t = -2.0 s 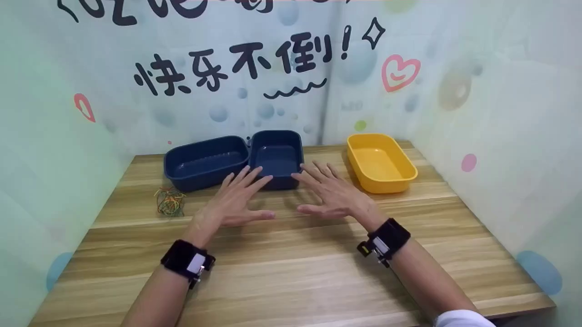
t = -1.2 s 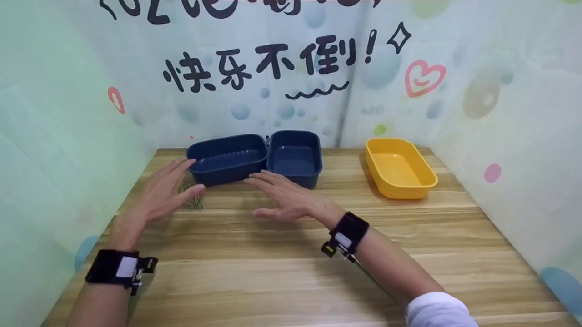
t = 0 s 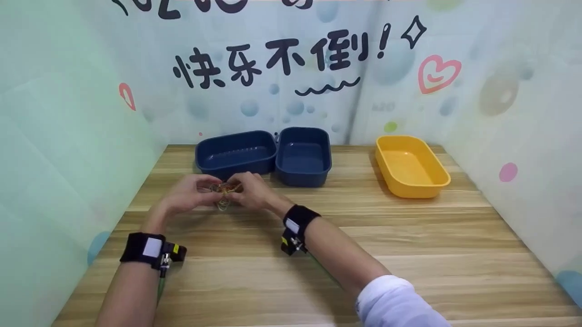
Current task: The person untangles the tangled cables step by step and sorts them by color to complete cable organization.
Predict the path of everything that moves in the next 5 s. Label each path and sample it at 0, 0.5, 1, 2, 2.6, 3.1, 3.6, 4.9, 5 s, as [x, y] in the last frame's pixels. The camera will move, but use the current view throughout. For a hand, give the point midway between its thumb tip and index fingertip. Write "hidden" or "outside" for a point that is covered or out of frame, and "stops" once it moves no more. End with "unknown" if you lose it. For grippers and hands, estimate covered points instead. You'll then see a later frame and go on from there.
tangled bundle of colored wires: [223, 193] [269, 182] [315, 172] [316, 175] [310, 166] [306, 166] [298, 164] [281, 153] [282, 153]
thin green wire: hidden hidden hidden hidden hidden hidden [319, 170] [324, 153] [327, 152]
left hand: [220, 183] [262, 169] [306, 160] [316, 151] [308, 143] [316, 154] [305, 146] [289, 138] [290, 139]
right hand: [224, 184] [269, 172] [317, 162] [318, 159] [320, 165] [320, 166] [325, 164] [361, 139] [365, 136]

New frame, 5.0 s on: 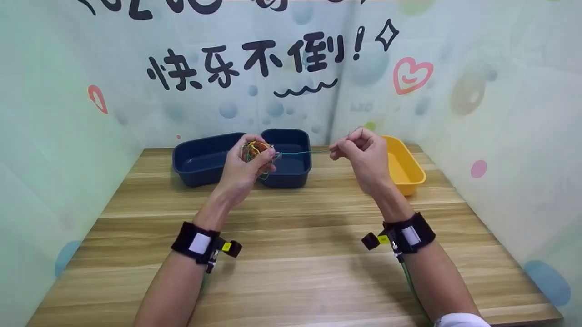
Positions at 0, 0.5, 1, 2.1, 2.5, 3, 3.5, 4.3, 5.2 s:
tangled bundle of colored wires: [257, 154] [254, 154] [243, 153] [247, 153] [249, 154] [252, 155] [253, 157] [273, 161] [273, 162]
thin green wire: [303, 153] [309, 148] [321, 145] [393, 135] [383, 156] [378, 160] [379, 164] stops
left hand: [267, 141] [264, 143] [255, 141] [254, 133] [258, 136] [261, 138] [262, 139] [272, 135] [273, 138]
right hand: [340, 137] [354, 126] [370, 120] [420, 120] [411, 136] [394, 163] [397, 162] [300, 156] [281, 174]

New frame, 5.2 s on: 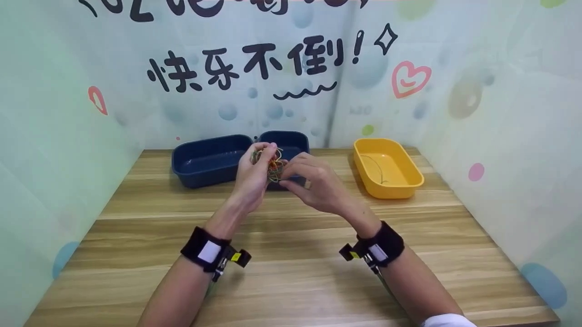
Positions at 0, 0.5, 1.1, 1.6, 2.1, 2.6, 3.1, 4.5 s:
tangled bundle of colored wires: [273, 164] [269, 161] [256, 154] [258, 155] [267, 160] [275, 165] [279, 169] [272, 178]
thin green wire: hidden [286, 175] [288, 171] [290, 176] [291, 174] [295, 167] [300, 158] [317, 151]
left hand: [273, 140] [272, 140] [263, 137] [266, 136] [276, 143] [282, 145] [292, 151] [287, 176]
right hand: [281, 176] [289, 172] [306, 167] [306, 172] [288, 170] [297, 160] [308, 150] [321, 148]

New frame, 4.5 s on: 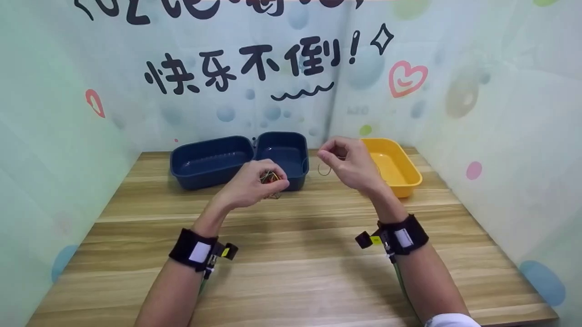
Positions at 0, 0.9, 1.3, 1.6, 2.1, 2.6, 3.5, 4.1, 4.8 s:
tangled bundle of colored wires: [270, 179] [270, 175] [263, 168] [250, 157] [255, 162] [255, 161] [270, 170] [278, 167] [279, 164]
thin green wire: [315, 152] [317, 141] [316, 135] [307, 151] [346, 146] [394, 130] [383, 146] [372, 162] [372, 162]
left hand: [285, 177] [288, 169] [278, 158] [264, 145] [270, 151] [270, 149] [275, 147] [277, 141] [292, 154]
right hand: [318, 149] [331, 139] [335, 138] [336, 154] [353, 136] [401, 136] [350, 136] [290, 170] [294, 165]

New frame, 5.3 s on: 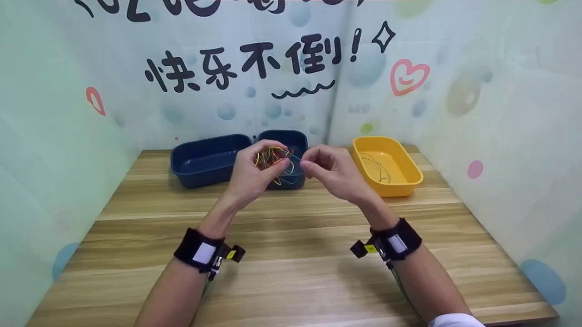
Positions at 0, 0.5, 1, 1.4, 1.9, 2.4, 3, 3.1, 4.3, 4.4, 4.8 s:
tangled bundle of colored wires: [272, 160] [270, 161] [267, 160] [263, 155] [255, 155] [242, 150] [224, 142] [223, 140] [258, 153] [261, 155] [270, 154]
thin green wire: [296, 158] [301, 150] [308, 149] [308, 148] [308, 152] [312, 149] [355, 139] [374, 157] [381, 171] stops
left hand: [285, 148] [285, 150] [286, 154] [281, 150] [273, 150] [261, 145] [245, 133] [243, 131] [263, 128] [267, 130] [271, 124]
right hand: [302, 157] [310, 147] [322, 143] [324, 143] [335, 138] [339, 144] [367, 136] [381, 125] [393, 145] [386, 137] [326, 145]

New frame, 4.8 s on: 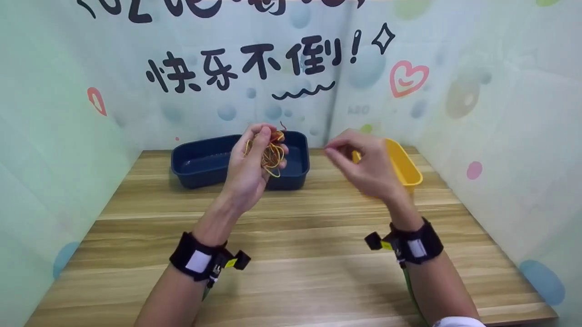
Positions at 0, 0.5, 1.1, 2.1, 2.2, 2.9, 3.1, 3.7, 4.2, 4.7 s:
tangled bundle of colored wires: [270, 153] [282, 151] [287, 146] [269, 147] [270, 147] [256, 148] [249, 144] [231, 138] [254, 148] [251, 147]
thin green wire: hidden hidden hidden [305, 142] [305, 143] [312, 149] [312, 148] [302, 143] [314, 143] [334, 133]
left hand: [271, 124] [274, 126] [288, 130] [279, 130] [278, 131] [272, 137] [263, 131] [243, 120] [269, 136] [269, 137]
right hand: [326, 146] [286, 171] [297, 162] [312, 148] [313, 146] [324, 148] [326, 146] [329, 148] [324, 150] [348, 140]

